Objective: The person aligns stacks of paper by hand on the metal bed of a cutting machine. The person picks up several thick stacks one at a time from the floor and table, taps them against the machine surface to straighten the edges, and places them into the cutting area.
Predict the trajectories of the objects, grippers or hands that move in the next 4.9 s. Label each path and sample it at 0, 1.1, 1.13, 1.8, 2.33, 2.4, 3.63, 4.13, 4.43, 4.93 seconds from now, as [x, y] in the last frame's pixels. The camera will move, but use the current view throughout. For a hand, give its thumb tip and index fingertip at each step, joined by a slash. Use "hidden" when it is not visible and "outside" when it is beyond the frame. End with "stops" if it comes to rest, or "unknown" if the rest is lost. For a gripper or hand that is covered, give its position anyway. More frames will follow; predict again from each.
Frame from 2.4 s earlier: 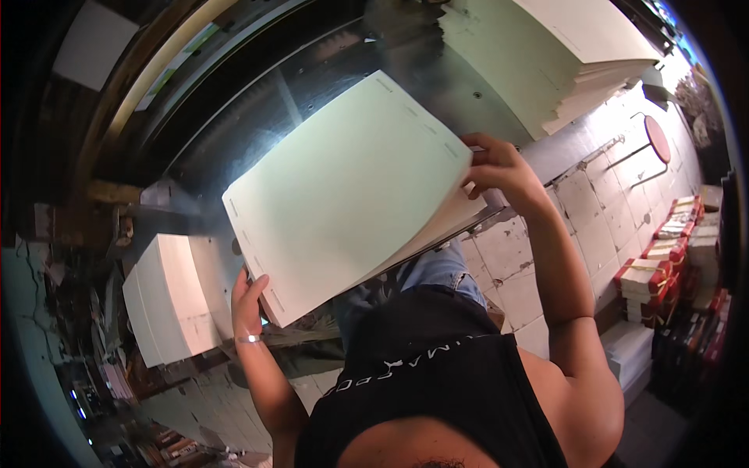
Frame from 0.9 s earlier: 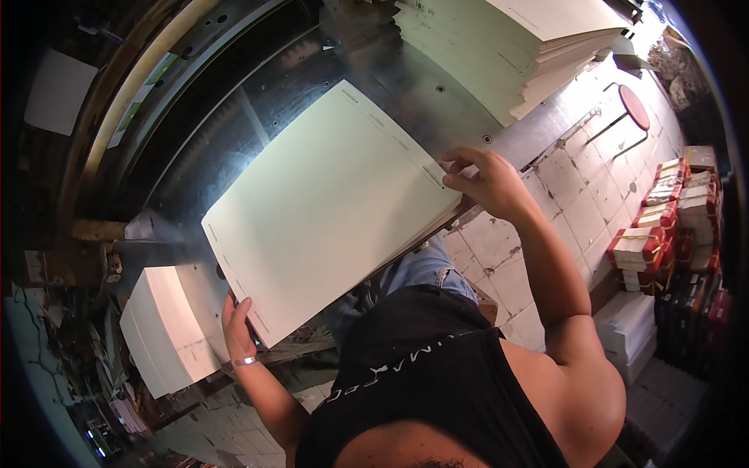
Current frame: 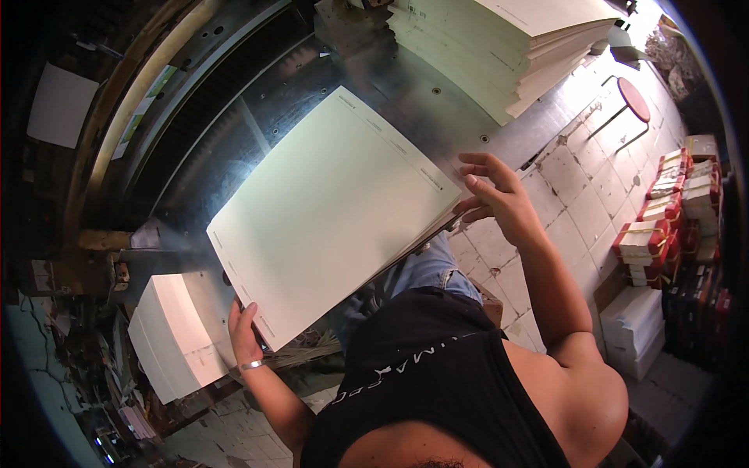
thick stack of cream paper sheets: [331, 215] [321, 217] [320, 216] [310, 224] [308, 227] [305, 227] [303, 234] [357, 226] [366, 216] [339, 243]
left hand: [251, 302]/[249, 285] [246, 301]/[250, 288] [246, 300]/[251, 288] [243, 297]/[247, 282] [239, 296]/[243, 276] [236, 296]/[240, 275] [233, 276]/[246, 263] [266, 271]/[259, 251] [240, 243]/[252, 236] [275, 260]/[267, 262]
right hand: [470, 172]/[466, 158] [421, 175]/[415, 162] [420, 176]/[414, 162] [423, 164]/[419, 156] [428, 154]/[425, 150] [429, 155]/[427, 149] [434, 162]/[431, 150] [496, 193]/[490, 189] [460, 138]/[438, 157] [365, 181]/[384, 176]

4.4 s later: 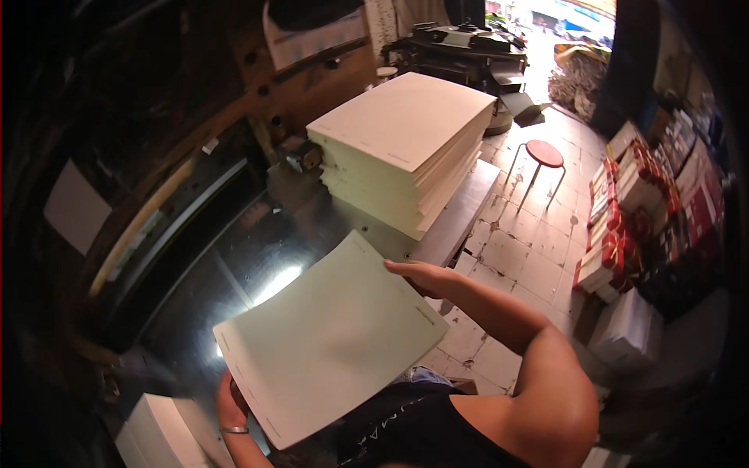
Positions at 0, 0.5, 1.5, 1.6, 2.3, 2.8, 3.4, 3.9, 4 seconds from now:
thick stack of cream paper sheets: [330, 337] [313, 359] [245, 352] [244, 346] [233, 327] [262, 343] [246, 341] [244, 342] [239, 342]
left hand: [229, 370]/[238, 364] [262, 378]/[256, 381] [207, 430]/[187, 413] [209, 426]/[183, 409] [203, 428]/[201, 420] [220, 441]/[195, 422] [191, 437]/[181, 417] [200, 426]/[179, 414] [198, 426]/[178, 414]
right hand: [387, 261]/[377, 280] [324, 309]/[337, 304] [361, 247]/[357, 227] [353, 251]/[346, 230] [334, 271]/[333, 268] [343, 296]/[333, 266] [341, 283]/[328, 265] [330, 230]/[307, 208] [320, 205]/[298, 185]

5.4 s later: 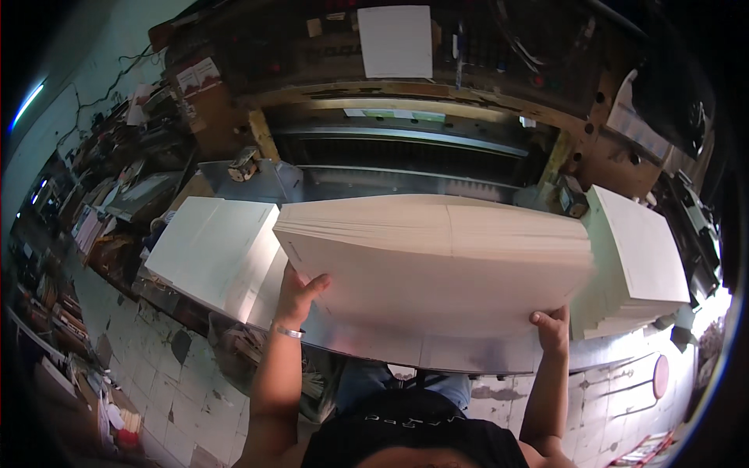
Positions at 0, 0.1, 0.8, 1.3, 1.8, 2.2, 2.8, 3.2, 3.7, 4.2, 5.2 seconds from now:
thick stack of cream paper sheets: [433, 269] [433, 267] [424, 278] [425, 274] [423, 278] [427, 272] [428, 280] [428, 272] [430, 277] [433, 287] [429, 283]
left hand: [328, 276]/[315, 242] [328, 271]/[317, 242] [309, 290]/[296, 264] [319, 285]/[316, 276] [318, 290]/[311, 268] [318, 280]/[310, 255] [307, 293]/[294, 268] [307, 292]/[298, 271] [324, 296]/[313, 275] [310, 297]/[293, 281] [311, 301]/[292, 289]
right hand: [537, 310]/[545, 277] [532, 308]/[541, 278] [532, 313]/[540, 300] [517, 309]/[527, 297] [520, 311]/[531, 292] [520, 304]/[533, 279] [511, 310]/[525, 292] [514, 306]/[536, 281] [506, 317]/[517, 299] [513, 324]/[520, 315] [517, 322]/[532, 309]

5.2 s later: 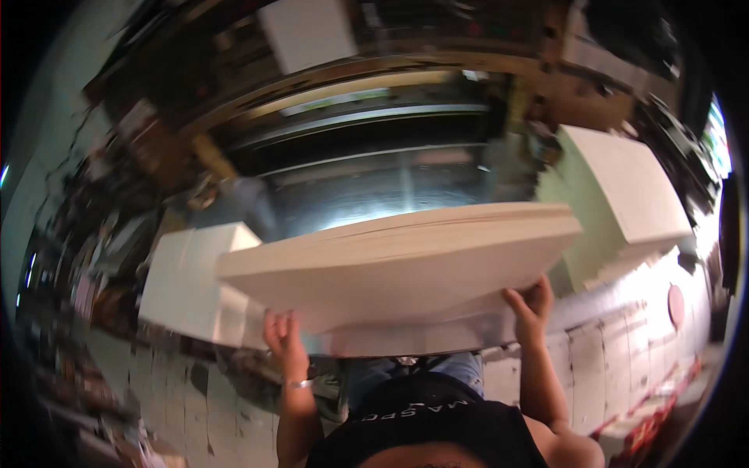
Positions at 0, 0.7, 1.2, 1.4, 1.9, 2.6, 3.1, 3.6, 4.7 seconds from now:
thick stack of cream paper sheets: [404, 269] [395, 261] [405, 270] [404, 269] [418, 284] [381, 277] [401, 284] [391, 292] [343, 286]
left hand: [292, 312]/[273, 304] [308, 303]/[305, 296] [299, 316]/[294, 302] [298, 313]/[297, 304] [308, 292]/[307, 296] [309, 292]/[310, 299] [312, 293]/[314, 300] [323, 293]/[321, 295] [370, 357]/[359, 332]
right hand: [507, 289]/[521, 272] [508, 283]/[516, 271] [510, 289]/[520, 272] [507, 289]/[513, 274] [490, 279]/[498, 268] [491, 253]/[443, 251] [512, 267]/[485, 264] [443, 194]/[437, 180] [351, 227]/[366, 218]

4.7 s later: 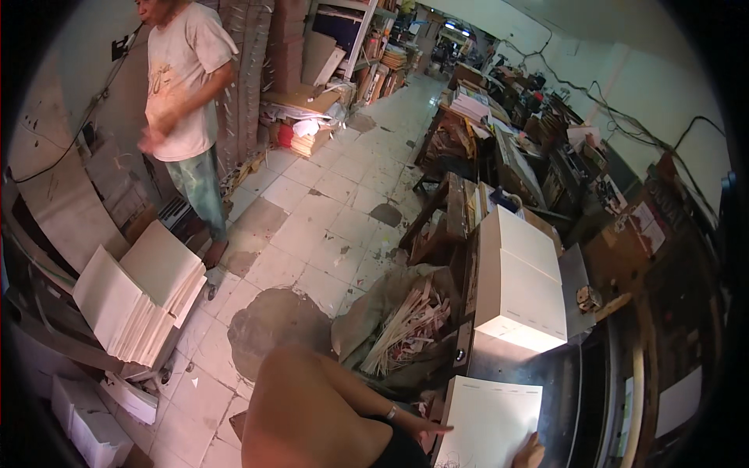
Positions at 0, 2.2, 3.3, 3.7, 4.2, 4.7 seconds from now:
thick stack of cream paper sheets: [491, 424] [582, 404] [583, 410] [582, 436] [580, 454] [568, 461]
left hand: [433, 442]/[447, 429] [564, 403]/[580, 386] [559, 412]/[569, 395] [558, 400]/[570, 378] [560, 412]/[568, 404] [545, 415]/[554, 405]

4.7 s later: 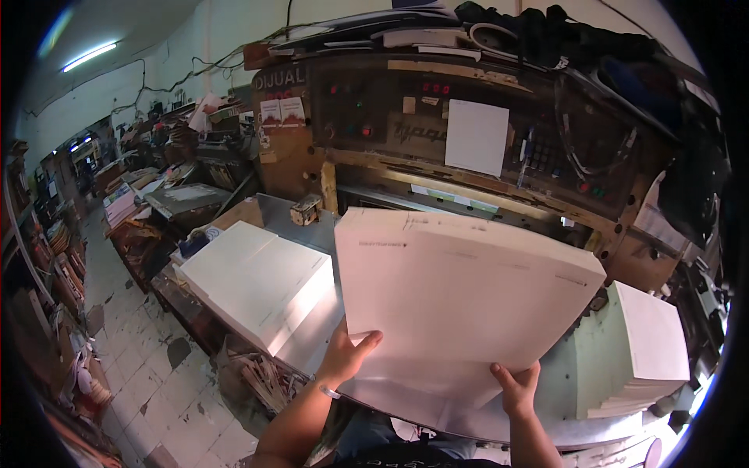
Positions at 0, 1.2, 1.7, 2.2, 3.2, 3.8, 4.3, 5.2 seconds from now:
thick stack of cream paper sheets: [456, 307] [455, 308] [449, 302] [454, 306] [454, 304] [474, 335] [468, 333] [399, 257]
left hand: [380, 330]/[376, 313] [369, 332]/[369, 325] [361, 327]/[352, 304] [373, 324]/[368, 325] [383, 323]/[376, 321] [487, 267]/[450, 261] [482, 305]/[473, 294] [418, 268]/[401, 282]
right hand: [495, 361]/[503, 348] [497, 364]/[506, 354] [495, 362]/[502, 351] [498, 360]/[504, 351] [558, 291]/[556, 249] [584, 373]/[596, 348] [527, 382]/[529, 383] [459, 267]/[453, 275]

